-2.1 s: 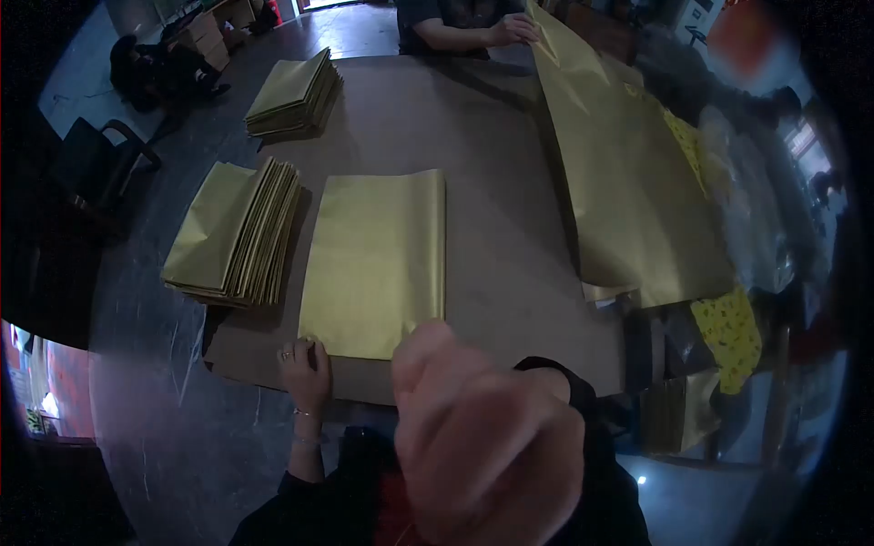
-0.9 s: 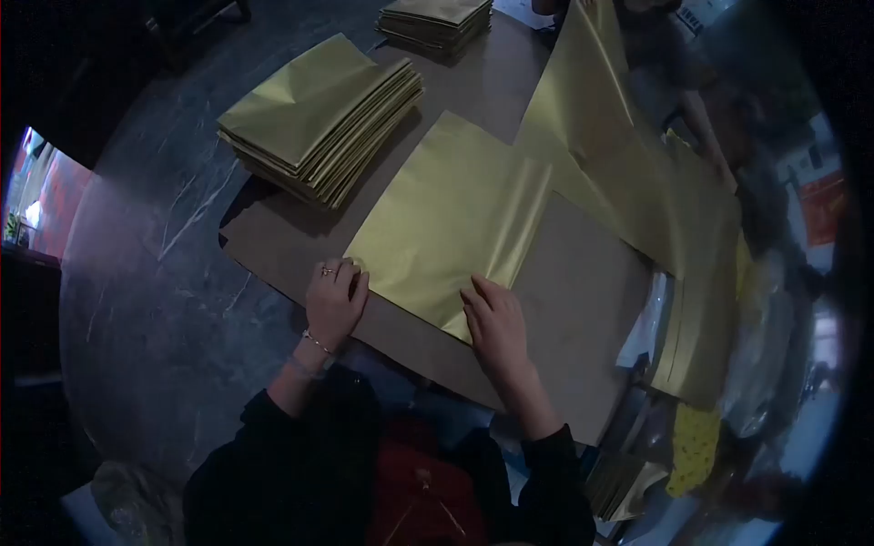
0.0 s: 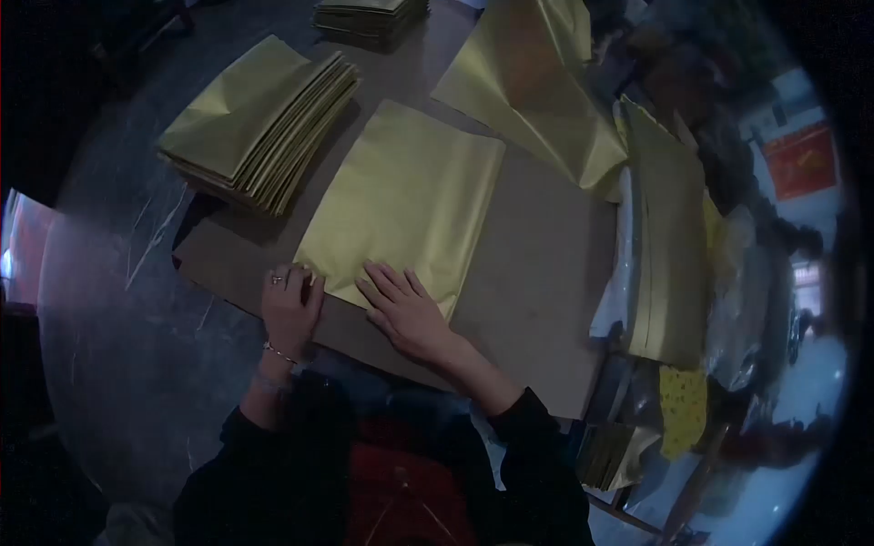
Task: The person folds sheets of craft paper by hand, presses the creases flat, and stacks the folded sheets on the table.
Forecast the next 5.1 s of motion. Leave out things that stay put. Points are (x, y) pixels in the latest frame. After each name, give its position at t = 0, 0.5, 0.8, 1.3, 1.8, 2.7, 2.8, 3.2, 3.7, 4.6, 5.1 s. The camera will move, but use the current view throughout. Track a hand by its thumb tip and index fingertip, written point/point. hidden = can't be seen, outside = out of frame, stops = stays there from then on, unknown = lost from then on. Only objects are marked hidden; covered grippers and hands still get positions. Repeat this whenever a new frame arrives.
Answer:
gold craft paper sheet: (403, 207) (401, 214) (396, 216) (402, 210) (410, 214) (404, 210) (402, 210) (400, 210) (403, 209) (400, 226) (400, 231)
left hand: (319, 279)/(308, 276) (319, 281)/(307, 277) (317, 281)/(305, 278) (318, 280)/(309, 276) (320, 280)/(309, 275) (314, 280)/(307, 276) (317, 280)/(310, 276) (319, 279)/(317, 260) stops
right hand: (371, 313)/(361, 278) (372, 243)/(364, 211) (378, 202)/(373, 173) (430, 162)/(436, 140) (434, 161)/(441, 139) (451, 155)/(457, 134) (450, 164)/(456, 138) (428, 227)/(434, 194) (468, 175)/(477, 152) (462, 228)/(469, 197) (444, 309)/(442, 275)

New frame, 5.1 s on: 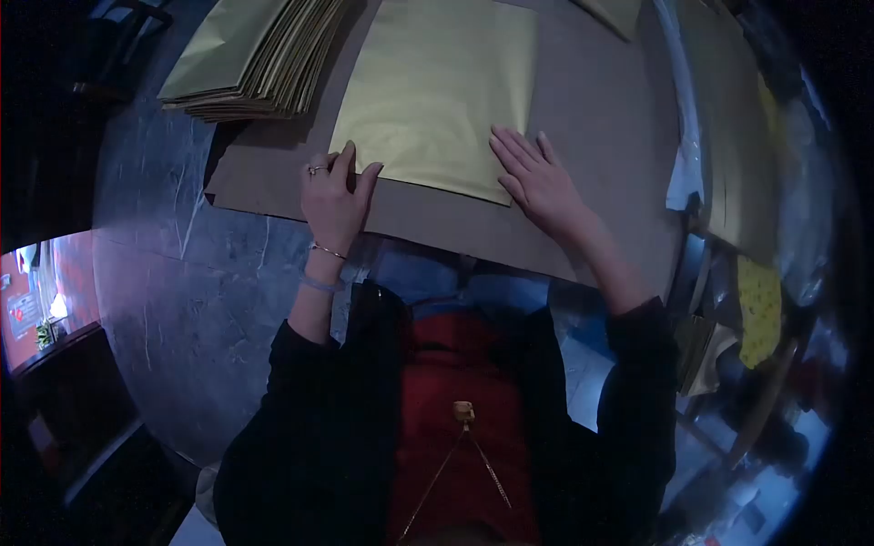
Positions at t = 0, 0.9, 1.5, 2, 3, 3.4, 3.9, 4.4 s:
gold craft paper sheet: (437, 96) (437, 80) (439, 74) (438, 73) (437, 68) (442, 72) stops
left hand: (377, 166)/(351, 144) (376, 166)/(349, 145) (373, 167)/(350, 145) (446, 187)/(429, 157) (441, 188)/(434, 176) (444, 202)/(424, 175) (443, 186)/(427, 158) (445, 188)/(427, 160)
right hand: (504, 175)/(495, 138) (479, 213)/(460, 176) (461, 225)/(446, 184) (488, 228)/(477, 188) (515, 33)/(516, 8) (433, 144)/(406, 117) (467, 63)/(459, 36) (522, 25)/(539, 8)

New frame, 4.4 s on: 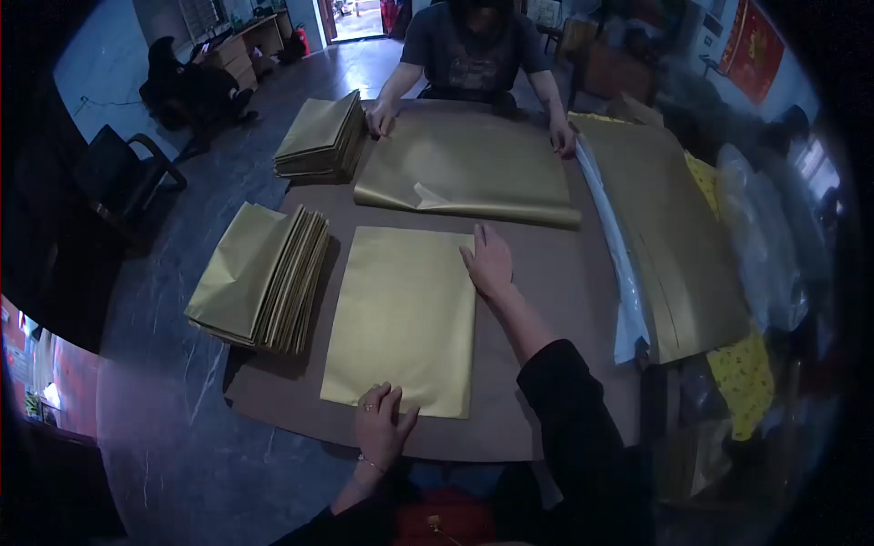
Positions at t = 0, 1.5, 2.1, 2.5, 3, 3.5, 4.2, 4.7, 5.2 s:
gold craft paper sheet: (404, 319) (456, 357) (452, 362) (451, 363) (455, 382) (456, 391) (463, 342) stops
left hand: (414, 410)/(397, 392) (467, 464)/(486, 435) (472, 463)/(494, 431) (473, 463)/(491, 447) (490, 481)/(508, 464) (448, 396)/(464, 361) (380, 365)/(393, 366) (401, 364)/(392, 344) (398, 366)/(396, 350)
right hand: (461, 250)/(474, 226) (480, 448)/(470, 418) (514, 289)/(511, 263) (493, 443)/(473, 418) (519, 441)/(504, 408) (522, 421)/(504, 392) (526, 366)/(532, 363) (526, 360)/(528, 340) (525, 363)/(527, 343)

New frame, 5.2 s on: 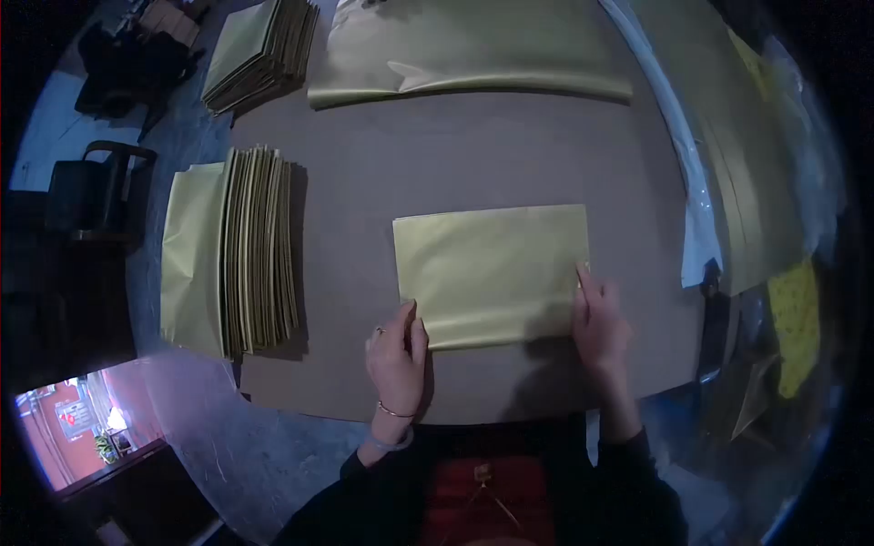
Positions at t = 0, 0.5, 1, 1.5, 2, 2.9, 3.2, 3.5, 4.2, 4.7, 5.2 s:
left hand: (417, 324)/(409, 305) (418, 322)/(410, 304) (426, 325)/(412, 297) (573, 265)/(589, 226) unknown
right hand: (580, 295)/(581, 265) (580, 293)/(581, 264) (578, 296)/(579, 266) (578, 297)/(579, 265) (575, 294)/(580, 267) (592, 321)/(596, 297) (593, 321)/(599, 303) (595, 323)/(605, 297) (572, 260)/(584, 219) unknown

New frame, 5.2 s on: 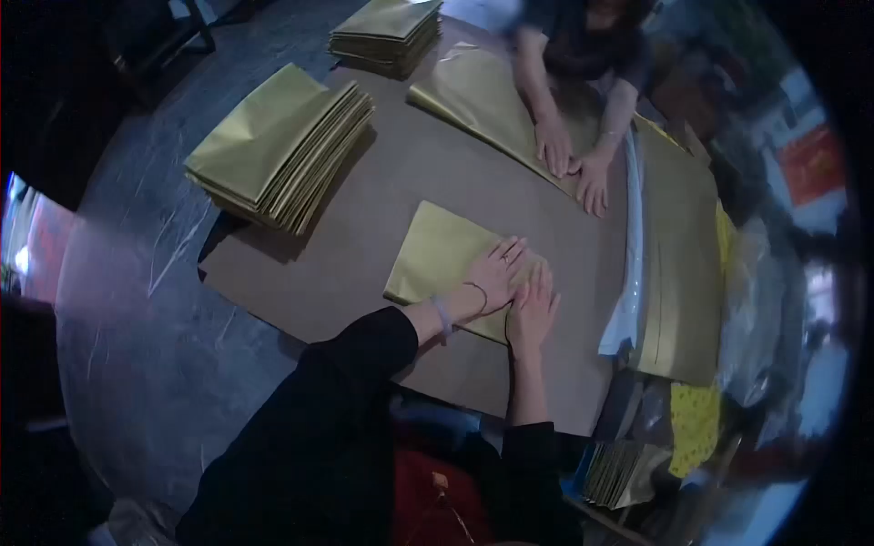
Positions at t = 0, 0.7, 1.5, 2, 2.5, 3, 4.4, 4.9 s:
left hand: (515, 283)/(521, 249) (474, 259)/(461, 213) (469, 251)/(451, 209) (429, 228)/(412, 191) (520, 292)/(510, 260) (428, 262)/(416, 228) (427, 265)/(417, 228) (508, 272)/(509, 239)
right hand: (522, 284)/(538, 265) (522, 285)/(540, 268) (520, 285)/(539, 266) (519, 282)/(539, 264) (520, 285)/(538, 263) (522, 284)/(540, 263) (534, 261)/(553, 239) (519, 277)/(535, 256)

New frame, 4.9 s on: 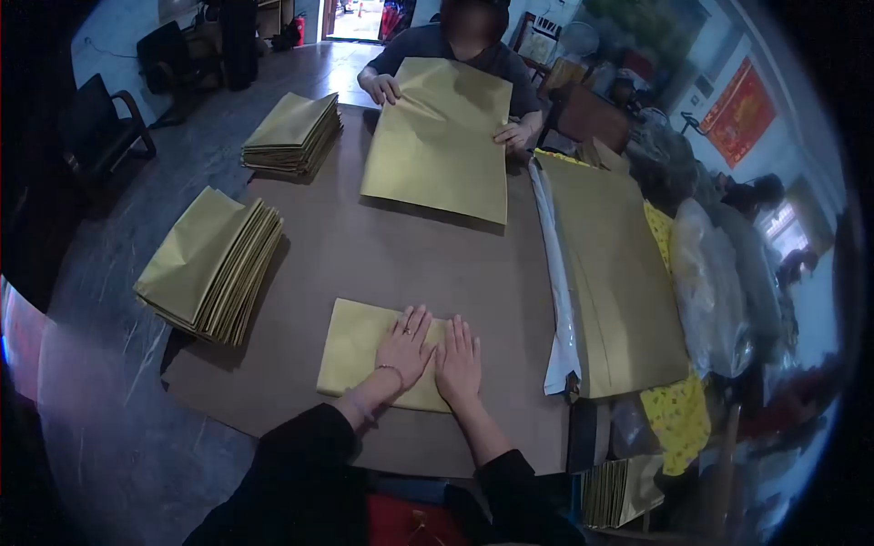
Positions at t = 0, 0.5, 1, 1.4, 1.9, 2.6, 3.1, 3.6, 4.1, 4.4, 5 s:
gold craft paper sheet: (392, 355) (399, 357) (395, 356) (402, 358) (403, 356) (394, 355) (402, 376) (512, 320) (442, 216) (373, 292) (205, 261)
left hand: (429, 344)/(423, 313) (374, 335)/(356, 302) (365, 332)/(352, 301) unknown
right hand: (440, 346)/(452, 322) (420, 346)/(433, 320) (422, 340)/(434, 313) (429, 396)/(435, 367) (360, 419)/(354, 388) (421, 334)/(435, 311) (433, 353)/(449, 349) (568, 384)/(579, 366) (473, 236)/(477, 240) (401, 324)/(405, 321) (213, 295)/(233, 275)

